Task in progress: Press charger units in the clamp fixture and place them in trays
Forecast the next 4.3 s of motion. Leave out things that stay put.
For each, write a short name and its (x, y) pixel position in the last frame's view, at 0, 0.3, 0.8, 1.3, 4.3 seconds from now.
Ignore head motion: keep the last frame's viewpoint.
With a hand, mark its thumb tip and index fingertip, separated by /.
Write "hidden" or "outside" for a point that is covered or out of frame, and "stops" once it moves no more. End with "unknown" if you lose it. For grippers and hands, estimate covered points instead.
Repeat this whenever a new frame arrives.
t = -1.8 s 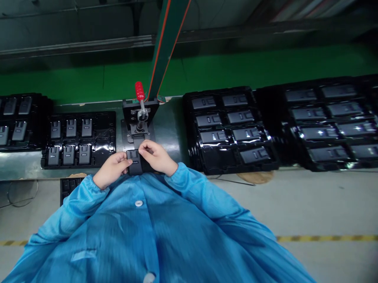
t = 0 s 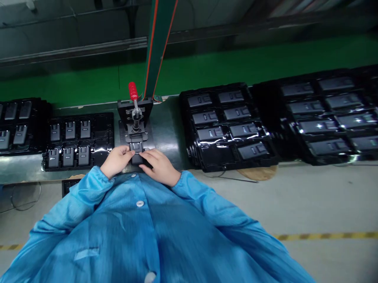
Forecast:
dark gray charger unit: (137, 153) (139, 147) (138, 145) (138, 144) hidden
left hand: (135, 151)/(129, 158) (137, 146)/(131, 154) (137, 142)/(130, 152) (137, 150)/(130, 153) (145, 150)/(152, 123)
right hand: (140, 165)/(137, 155) (143, 159)/(139, 149) (142, 155)/(139, 146) (152, 144)/(149, 134) unknown

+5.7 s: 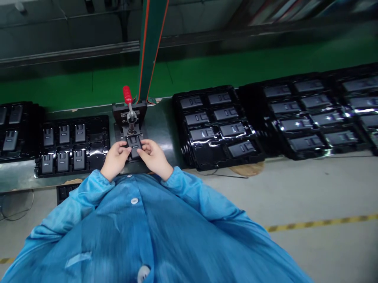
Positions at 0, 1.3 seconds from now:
dark gray charger unit: (134, 146) (151, 167)
left hand: (132, 148)/(127, 144) (149, 163)/(145, 154)
right hand: (137, 150)/(139, 143) (155, 164)/(155, 157)

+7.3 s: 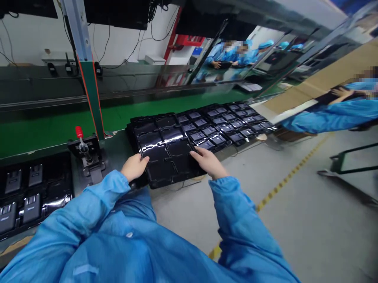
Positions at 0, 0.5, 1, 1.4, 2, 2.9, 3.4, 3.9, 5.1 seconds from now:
dark gray charger unit: (32, 208) (32, 208) (32, 208) (32, 208) (37, 198) (95, 175) (96, 175) (96, 174) hidden
red-handled clamp lever: (79, 132) (79, 132) (79, 132) (79, 132) (79, 132) (79, 132) (79, 132) (79, 132) (87, 167)
black plastic tray: (167, 156) (161, 154) (160, 146) stops
left hand: (147, 157)/(144, 164) (146, 151)/(141, 159) (69, 190)/(70, 190) (38, 206)/(27, 205) (38, 195)/(36, 202) (96, 174)/(90, 184) (97, 173)/(91, 184) (97, 182)/(91, 185) (97, 169)/(105, 161)
right hand: (190, 152)/(188, 149) (181, 148)/(182, 144) (144, 184)/(141, 182) (117, 196)/(112, 197) (106, 201)/(102, 199) (102, 184)/(98, 178) (103, 182)/(98, 175) (99, 166)/(96, 156) (82, 174)/(75, 175)

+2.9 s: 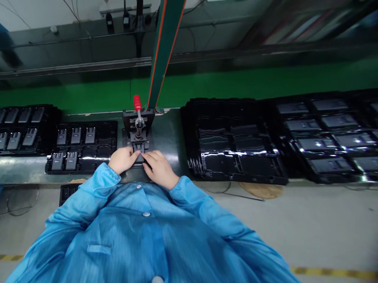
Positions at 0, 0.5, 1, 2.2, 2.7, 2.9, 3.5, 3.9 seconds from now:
red-handled clamp lever: (137, 102) (137, 102) (137, 102) (139, 147) (140, 129) (140, 122) (140, 100) (137, 102)
left hand: (139, 152)/(132, 158) (140, 151)/(132, 158) (139, 159)/(132, 159) (159, 160)/(163, 148) unknown
right hand: (144, 164)/(140, 155) (145, 161)/(141, 153) (150, 148)/(148, 136) (135, 156)/(124, 152) unknown

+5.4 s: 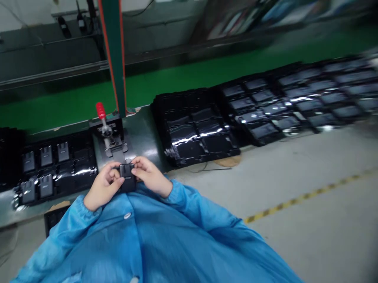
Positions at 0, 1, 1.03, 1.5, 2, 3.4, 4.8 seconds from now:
dark gray charger unit: (127, 178) (198, 95) (197, 95) (193, 100) stops
dark gray charger unit: (46, 186) (46, 186) (46, 186) (46, 186) (46, 182) (44, 183) (116, 159)
left hand: (124, 178)/(120, 165) (117, 185)/(116, 179) (117, 184)/(115, 179) (109, 185)/(109, 179) (63, 182)/(59, 182) (41, 179)/(38, 186) (116, 157)/(111, 165)
right hand: (129, 171)/(131, 165) (206, 94)/(206, 93) (206, 95)/(205, 94) (203, 102)/(203, 100) (163, 143)/(162, 141) (122, 184)/(123, 188) (123, 170)/(118, 162)

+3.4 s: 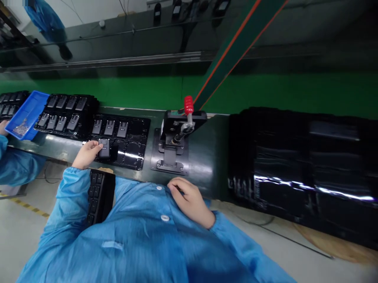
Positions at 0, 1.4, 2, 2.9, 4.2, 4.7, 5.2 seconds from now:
dark gray charger unit: (105, 148) (171, 158) (171, 157) (170, 157) (185, 164) hidden hidden
red-handled clamp lever: (188, 105) (188, 105) (188, 105) (188, 105) (194, 128) (189, 145) (184, 158)
left hand: (105, 144)/(100, 148) (169, 156)/(160, 160) (169, 154)/(161, 159) (170, 162)/(161, 161) (146, 157)/(147, 155) unknown
right hand: (170, 185)/(169, 190) (173, 171)/(169, 161) (174, 169)/(171, 159) (173, 166)/(171, 157) (191, 112)/(188, 135) unknown

